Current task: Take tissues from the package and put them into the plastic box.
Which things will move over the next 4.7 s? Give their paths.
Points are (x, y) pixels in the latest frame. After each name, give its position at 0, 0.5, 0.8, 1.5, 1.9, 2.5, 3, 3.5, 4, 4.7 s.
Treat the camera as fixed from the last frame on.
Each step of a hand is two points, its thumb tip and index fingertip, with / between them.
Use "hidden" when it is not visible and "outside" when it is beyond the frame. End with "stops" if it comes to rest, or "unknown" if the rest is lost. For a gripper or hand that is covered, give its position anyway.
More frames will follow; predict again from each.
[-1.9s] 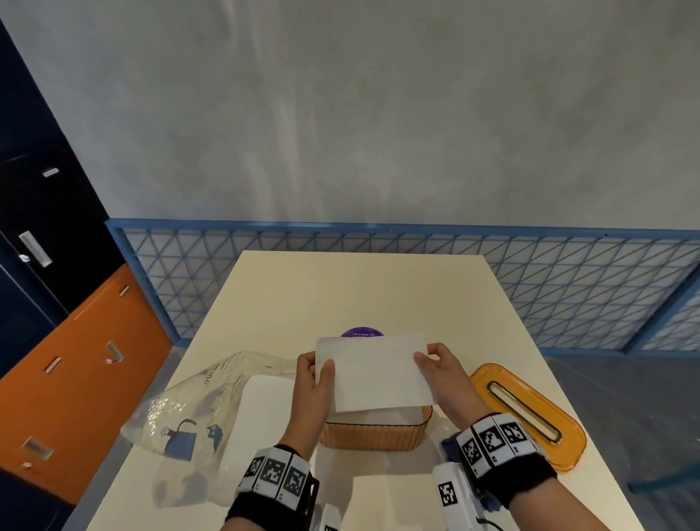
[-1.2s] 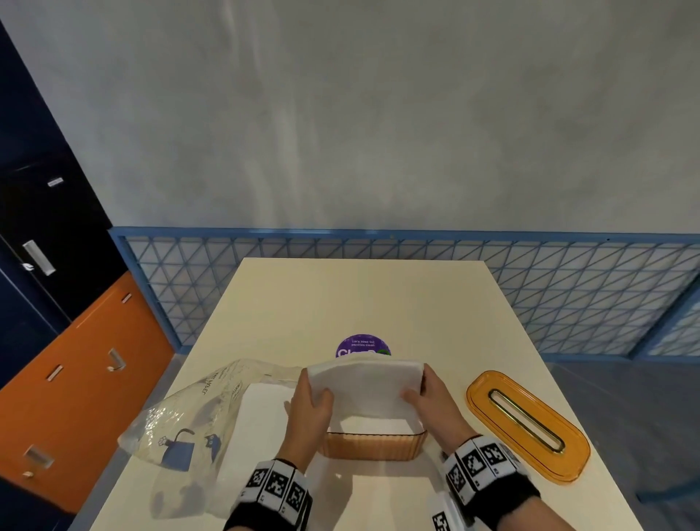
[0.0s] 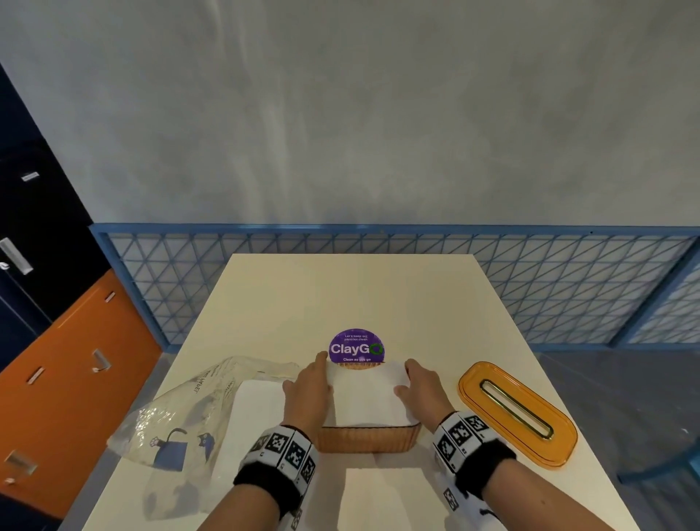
bunch of white tissues: hidden hidden hidden hidden (254, 410) (254, 411) (248, 410) (355, 351) (365, 350) (364, 374)
left hand: (324, 382)/(326, 353) (328, 402)/(358, 381) (316, 401)/(353, 382) (291, 413)/(263, 403) (272, 415)/(266, 404) (273, 420)/(266, 404) (264, 414)/(258, 391) (324, 362)/(342, 332) (314, 370)/(304, 338) (315, 379)/(322, 351)
right hand: (400, 386)/(403, 380) (392, 417)/(365, 384) (385, 410)/(370, 391) (415, 370)/(409, 371) (415, 370)/(407, 380) (416, 371)/(408, 382) (417, 372)/(409, 379) (371, 316)/(356, 346) (381, 335)/(373, 326) (392, 374)/(390, 361)

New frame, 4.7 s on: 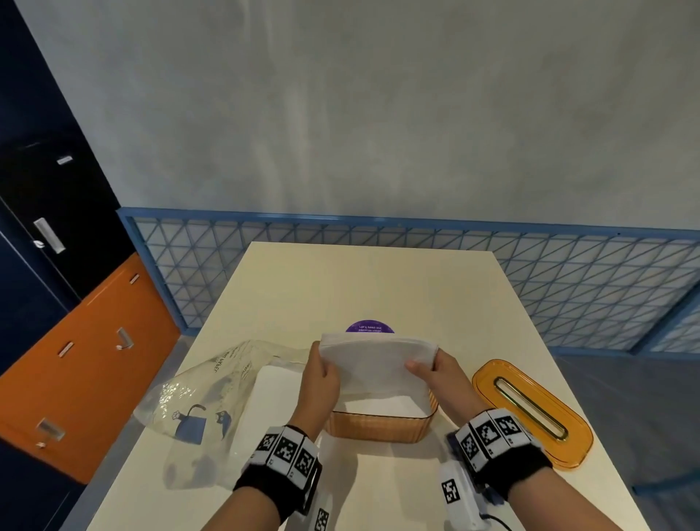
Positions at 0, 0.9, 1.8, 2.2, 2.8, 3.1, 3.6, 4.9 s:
bunch of white tissues: (377, 363) (382, 383) (372, 384) (366, 389) stops
bunch of white tissues: hidden hidden hidden hidden hidden (273, 392) (270, 390) (285, 344)
left hand: (330, 365)/(337, 339) (345, 370)/(337, 340) (344, 374)/(354, 352) (299, 404)/(273, 391) (304, 405)/(279, 393) (291, 406)/(278, 393) (289, 395)/(282, 380) (268, 357)/(272, 348)
right hand: (406, 365)/(404, 352) (407, 376)/(418, 349) (403, 377)/(394, 363) (429, 362)/(422, 370) (428, 364)/(421, 375) (428, 365)/(422, 379) (427, 364)/(421, 379) (411, 342)/(411, 346)

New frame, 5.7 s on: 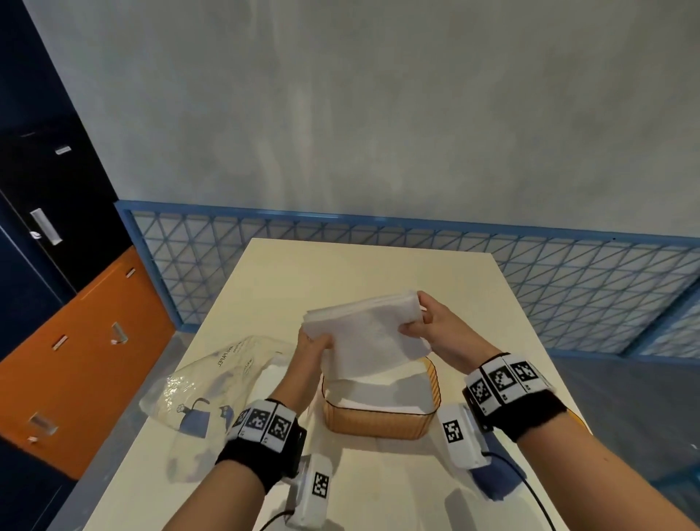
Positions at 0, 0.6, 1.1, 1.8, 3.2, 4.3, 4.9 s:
bunch of white tissues: (366, 334) (381, 357) (391, 350) (388, 376) stops
left hand: (333, 339)/(327, 318) (335, 356)/(337, 338) (346, 340)/(339, 332) (346, 389)/(360, 347) (285, 381)/(279, 376) (302, 402)/(289, 388) (298, 394)/(288, 383)
right hand: (399, 330)/(394, 306) (417, 364)/(413, 340) (420, 345)/(418, 338) (413, 374)/(417, 333) (440, 354)/(435, 345) (438, 365)/(435, 364) (438, 364)/(434, 364)

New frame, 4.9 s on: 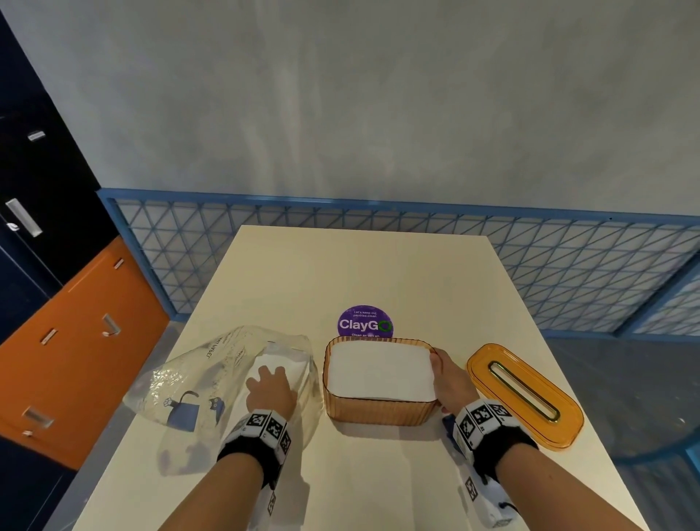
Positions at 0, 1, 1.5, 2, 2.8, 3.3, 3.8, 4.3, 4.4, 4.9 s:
bunch of white tissues: (270, 378) (273, 369) (357, 328) (402, 334) (380, 363) (380, 367) (376, 367) (376, 359) (375, 340) (382, 346)
left hand: (291, 385)/(280, 374) (272, 374)/(273, 367) (326, 360)/(332, 339) (325, 329)/(326, 326) (331, 348)/(343, 354) (340, 359)/(348, 357) (319, 335)/(355, 346) (351, 348)/(355, 339) (355, 332)/(361, 322) (356, 339)/(353, 328)
right hand: (433, 352)/(429, 351) (432, 352)/(429, 350) (389, 298)/(370, 330) (402, 313)/(395, 290) (428, 356)/(424, 334) (419, 262)/(406, 241) (418, 344)/(401, 319) (409, 339)/(414, 306) (406, 335)/(416, 297) (409, 341)/(411, 315)

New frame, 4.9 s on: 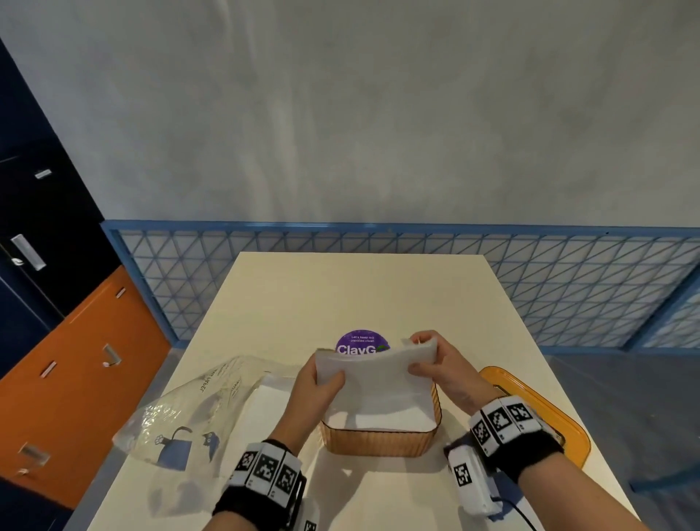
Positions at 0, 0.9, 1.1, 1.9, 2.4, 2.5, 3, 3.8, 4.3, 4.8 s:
bunch of white tissues: (376, 376) (378, 369) (377, 358) (379, 370) (380, 367) (381, 368) (378, 372) (380, 381) stops
left hand: (349, 369)/(347, 358) (361, 372)/(345, 349) (362, 364)/(344, 346) (367, 367)/(339, 347) (331, 360)/(330, 356) (331, 359)/(331, 356) (325, 355)/(326, 362) (324, 378)/(325, 355) (325, 369)/(326, 351) (328, 371)/(323, 359)
right hand: (404, 369)/(405, 342) (406, 364)/(417, 356) (410, 355)/(420, 348) (405, 368)/(407, 354) (410, 364)/(407, 345) (412, 365)/(407, 347) (416, 361)/(413, 353) (431, 379)/(417, 370) (407, 369)/(408, 374) (414, 364)/(416, 373)

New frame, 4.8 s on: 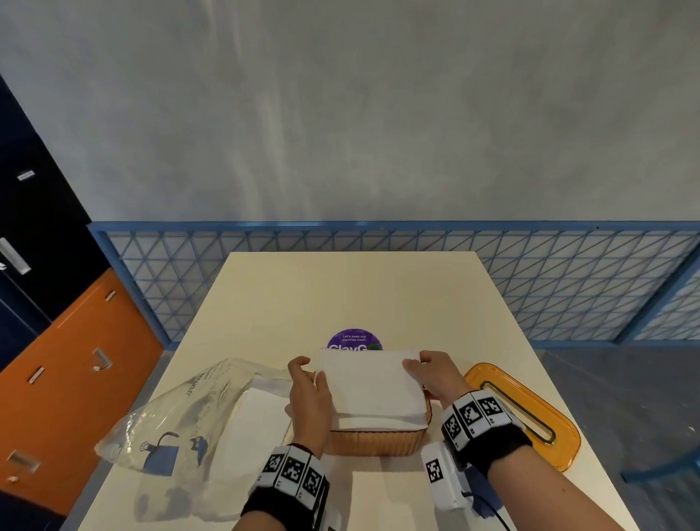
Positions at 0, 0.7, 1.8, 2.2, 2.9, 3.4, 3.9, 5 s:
bunch of white tissues: (371, 383) (372, 395) (375, 423) (379, 419) (381, 420) (381, 422) (378, 419) (374, 419)
left hand: (317, 372)/(312, 360) (313, 391)/(318, 370) (327, 423)/(372, 396) (350, 426)/(366, 387) (371, 427)/(368, 383) (377, 418)/(362, 384) (365, 431)/(355, 383) (355, 435)/(361, 393)
right hand: (404, 363)/(406, 371) (407, 376)/(405, 357) (415, 431)/(381, 398) (413, 418)/(390, 392) (399, 431)/(396, 384) (400, 431)/(392, 371) (398, 434)/(386, 368) (401, 433)/(381, 368)

